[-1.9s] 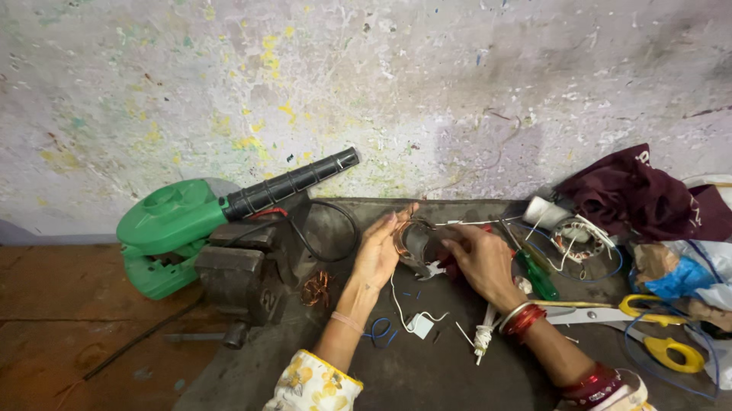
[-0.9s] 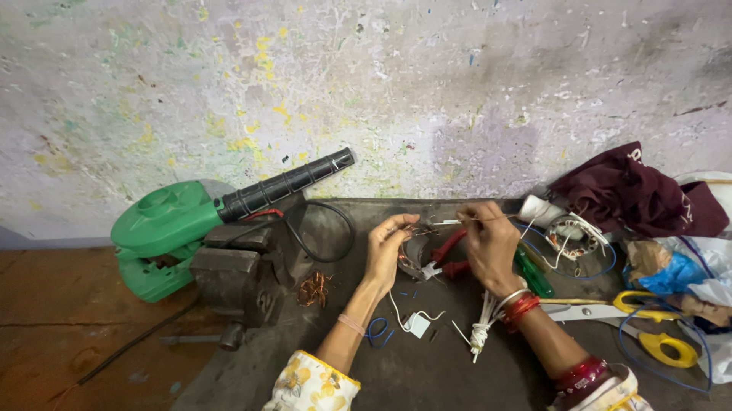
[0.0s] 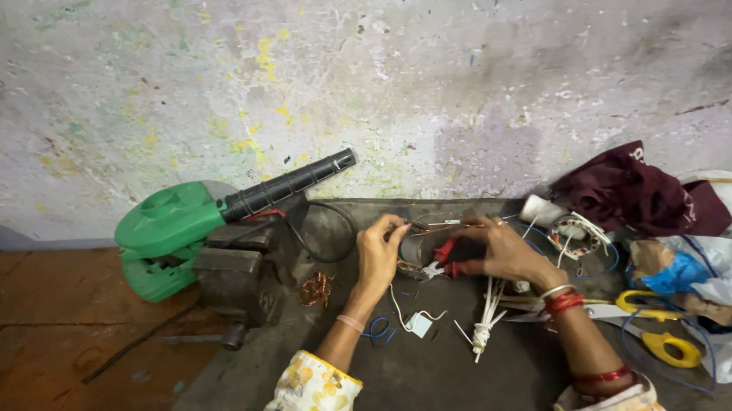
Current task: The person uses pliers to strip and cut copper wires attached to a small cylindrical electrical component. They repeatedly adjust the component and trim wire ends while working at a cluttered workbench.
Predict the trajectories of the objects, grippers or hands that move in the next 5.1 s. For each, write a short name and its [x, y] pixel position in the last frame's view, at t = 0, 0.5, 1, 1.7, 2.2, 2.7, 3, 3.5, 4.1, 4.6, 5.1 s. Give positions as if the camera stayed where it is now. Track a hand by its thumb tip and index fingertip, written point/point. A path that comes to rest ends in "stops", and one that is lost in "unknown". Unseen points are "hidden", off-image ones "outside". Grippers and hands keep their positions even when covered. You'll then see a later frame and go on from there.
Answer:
red-handled cutting pliers: [453, 259] [465, 252] [460, 232] [452, 232] [451, 232] [448, 234] [446, 237] [444, 239] [456, 236] [454, 242] [449, 241]
left hand: [406, 225]/[402, 224] [409, 231]/[409, 221] [401, 228]/[404, 218] [404, 230]/[406, 217] [409, 231]/[407, 213] [408, 234]/[407, 209] [405, 234]/[411, 213] [397, 241]/[421, 216] [391, 235]/[403, 207] stops
right hand: [462, 272]/[450, 232] [490, 255]/[474, 234] [484, 250]/[473, 220] [472, 254]/[470, 222] [471, 254]/[471, 226] [464, 252]/[467, 225] [461, 253]/[465, 232] [457, 257]/[459, 235] [468, 254]/[467, 232] [470, 251]/[467, 234] [461, 257]/[461, 232]

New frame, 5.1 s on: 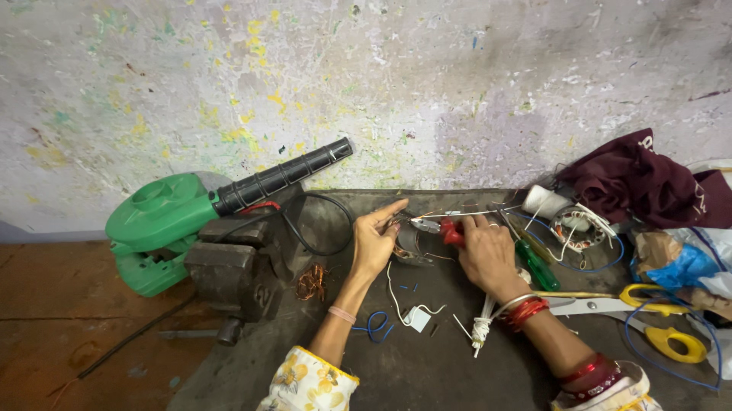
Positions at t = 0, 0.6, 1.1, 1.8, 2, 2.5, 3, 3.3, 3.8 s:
red-handled cutting pliers: [452, 232] [458, 242] [456, 248] [456, 248] [456, 248] [456, 248] [460, 249] [458, 243] [449, 235]
left hand: [397, 227]/[404, 200] [389, 225]/[399, 200] [393, 241]/[409, 204] [412, 240]/[415, 206] [410, 239]/[413, 209] [404, 241]/[408, 212] [398, 245]/[403, 209] [394, 242]/[396, 208] [399, 244]/[402, 210]
right hand: [464, 248]/[465, 223] [473, 258]/[464, 220] [447, 223]/[442, 216] [449, 218]/[441, 218] [441, 224]/[432, 224] [442, 270]/[443, 210] [483, 263]/[461, 223] [475, 250]/[470, 233] [464, 252]/[462, 230]

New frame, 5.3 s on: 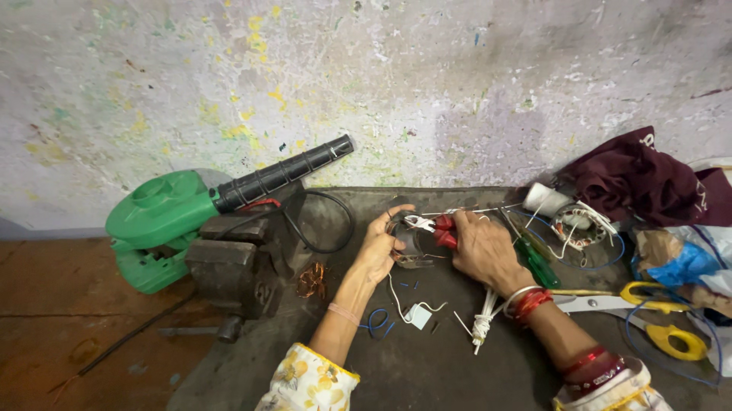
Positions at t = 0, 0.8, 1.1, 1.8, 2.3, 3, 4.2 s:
metal motor stator with copper windings: [404, 240] [403, 236] [404, 237] [406, 240] [410, 244] [416, 243] [430, 234]
red-handled cutting pliers: [446, 229] [459, 224] [474, 221] [488, 230] stops
left hand: [402, 248]/[413, 208] [399, 246]/[408, 207] [398, 246]/[407, 207] [398, 248]/[409, 208] [409, 250]/[424, 216] [403, 235]/[405, 212] [423, 226]/[418, 213]
right hand: [460, 246]/[460, 224] [467, 239]/[471, 220] [467, 235]/[480, 205] [433, 257]/[427, 250] [432, 255]/[427, 246] [414, 254]/[411, 239] [446, 219]/[438, 236]

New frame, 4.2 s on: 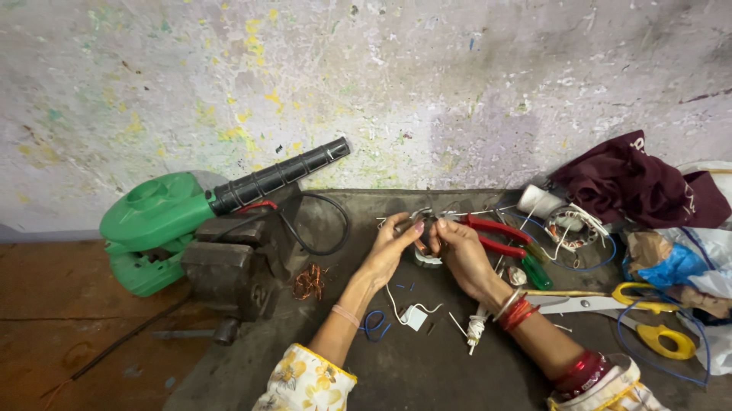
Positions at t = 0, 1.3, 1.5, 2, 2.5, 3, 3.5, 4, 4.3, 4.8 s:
metal motor stator with copper windings: [426, 236] [416, 242] [413, 241] [407, 240] [398, 230] [392, 232] [389, 232] [386, 234] [390, 235] [399, 242]
left hand: [419, 228]/[414, 215] [412, 240]/[404, 220] [410, 245]/[407, 217] [405, 244]/[406, 222] [396, 239]/[402, 202] [387, 243]/[394, 198] [387, 244]/[392, 199] [385, 243]/[393, 202] [388, 247]/[398, 204] [396, 252]/[408, 213]
right hand: [441, 222]/[434, 238] [425, 237]/[417, 243] [427, 235]/[417, 243] [425, 228]/[421, 243] [435, 221]/[428, 232] [439, 227]/[431, 239] [425, 246]/[423, 250] [423, 247]/[426, 255] [479, 212]/[451, 221] [425, 244]/[418, 246]

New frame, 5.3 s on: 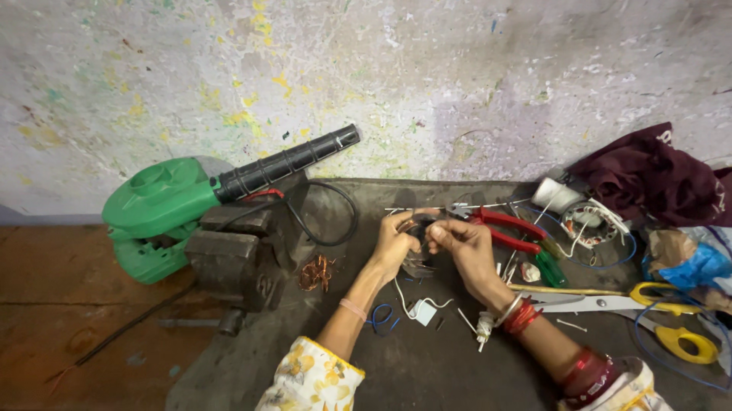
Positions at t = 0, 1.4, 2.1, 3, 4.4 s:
metal motor stator with copper windings: [417, 242] [415, 242] [416, 247] [416, 244] [390, 232]
left hand: [415, 246]/[435, 215] [406, 241]/[426, 214] [413, 242]/[430, 224] [409, 237]/[421, 225] [380, 229]/[398, 200]
right hand: [434, 230]/[428, 233] [423, 250]/[416, 246] [442, 234]/[440, 225] [423, 256]/[432, 255] [435, 239]/[434, 227]

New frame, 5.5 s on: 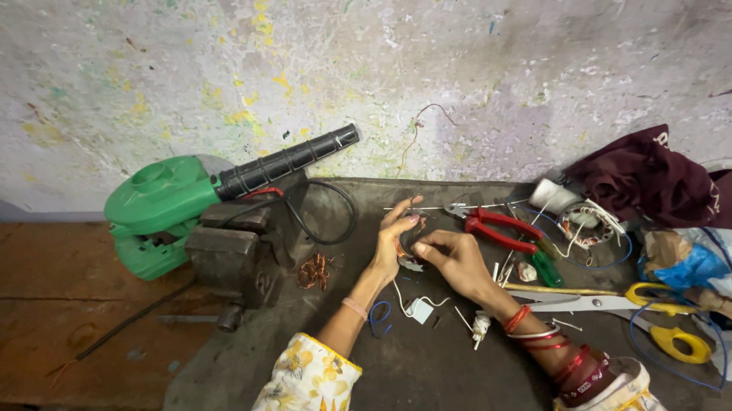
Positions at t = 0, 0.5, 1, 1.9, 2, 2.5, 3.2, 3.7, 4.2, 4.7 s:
metal motor stator with copper windings: [412, 241] [428, 237] [422, 235] [400, 231] stops
red-handled cutting pliers: [491, 225] [491, 225] [491, 225] [485, 222] [484, 220] [477, 215] [472, 216] [470, 223] [467, 227] [468, 230]
left hand: [413, 218]/[421, 199] [414, 227]/[429, 203] [416, 246]/[431, 208] [399, 236]/[405, 200] [403, 235]/[407, 198] [407, 240]/[414, 200] stops
right hand: [422, 250]/[419, 247] [435, 237]/[427, 236] [429, 238]/[422, 238] [477, 244]/[497, 215] [478, 238]/[495, 208] [482, 226]/[481, 208] [495, 236]/[478, 196] [495, 243]/[477, 206] [493, 248]/[477, 206] [473, 243]/[480, 189]

